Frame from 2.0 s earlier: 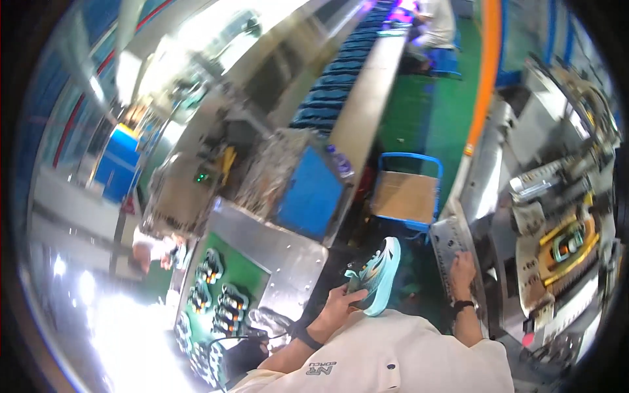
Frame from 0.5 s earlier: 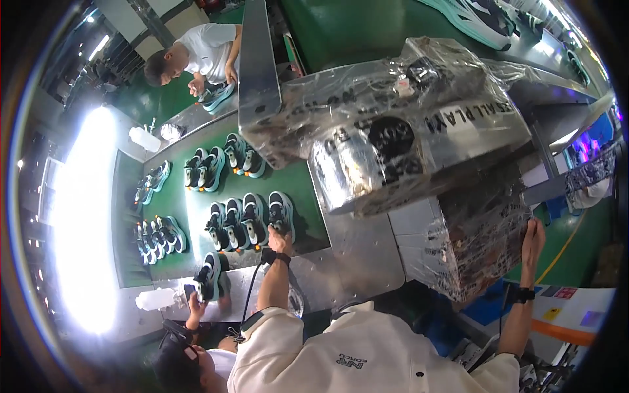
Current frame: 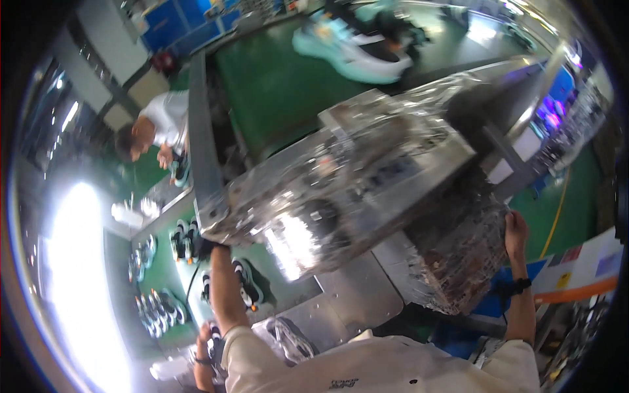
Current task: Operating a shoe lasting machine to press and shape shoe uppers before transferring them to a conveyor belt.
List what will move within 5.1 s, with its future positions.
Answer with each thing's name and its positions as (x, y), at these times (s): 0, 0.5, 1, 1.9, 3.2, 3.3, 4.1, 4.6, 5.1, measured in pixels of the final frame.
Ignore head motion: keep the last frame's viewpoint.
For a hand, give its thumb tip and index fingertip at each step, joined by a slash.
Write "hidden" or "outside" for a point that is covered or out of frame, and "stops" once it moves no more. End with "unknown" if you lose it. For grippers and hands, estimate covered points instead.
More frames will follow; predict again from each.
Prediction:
mint and black sneaker: (352, 47) (250, 70) (225, 9) (421, 242) (517, 377) outside hidden (521, 386) (524, 391)
mint and black sneaker: hidden hidden hidden hidden hidden hidden outside (531, 350) (492, 375)
left hand: (209, 202)/(199, 195) (294, 18)/(259, 26) outside (455, 263)/(453, 228) outside/(533, 382) outside/(530, 385) outside/(517, 391) (502, 343)/(503, 337) (465, 374)/(464, 366)
right hand: (510, 214)/(511, 212) (497, 216)/(503, 208) (492, 216)/(501, 204) (470, 273)/(476, 239) outside outside unknown

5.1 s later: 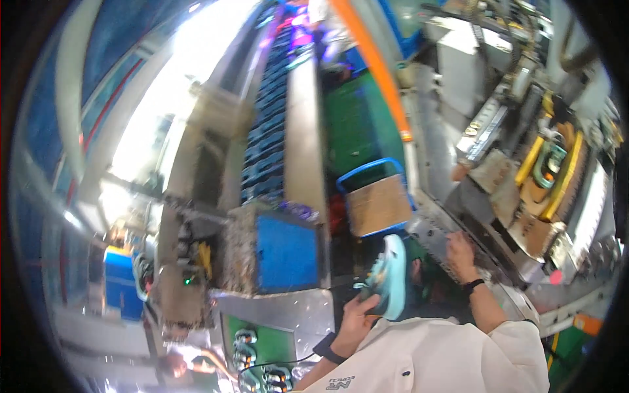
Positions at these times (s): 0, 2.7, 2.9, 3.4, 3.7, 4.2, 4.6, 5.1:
mint and black sneaker: (143, 276) (147, 283) (199, 331) hidden hidden hidden (579, 197) (597, 213)
mint and black sneaker: hidden hidden hidden (599, 238) (580, 194) (576, 234) (474, 270) (468, 302)
left hand: (374, 298)/(377, 289) (231, 296)/(219, 260) (269, 296)/(269, 263) (555, 285)/(553, 253) (573, 211)/(561, 183) (556, 243)/(556, 238) (422, 301)/(420, 280) (413, 328)/(416, 319)
right hand: (448, 244)/(448, 238) (194, 277)/(147, 244) (247, 290)/(224, 236) (563, 331)/(578, 313) unknown

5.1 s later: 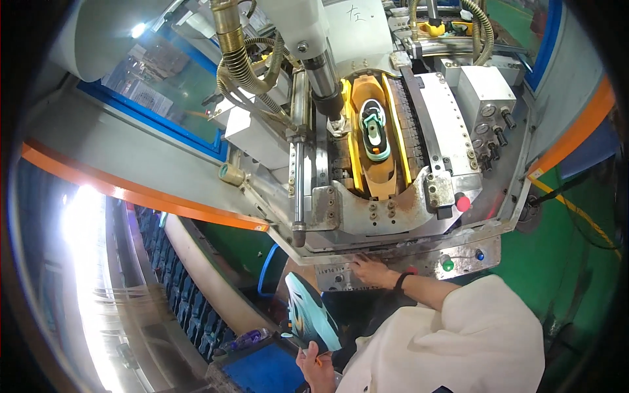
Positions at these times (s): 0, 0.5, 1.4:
mint and black sneaker: (310, 316) (305, 327) (328, 376)
left hand: (319, 350)/(317, 343) (313, 345)/(319, 354) (347, 376)/(346, 371)
right hand: (357, 273)/(351, 265) (343, 89)/(366, 52) unknown

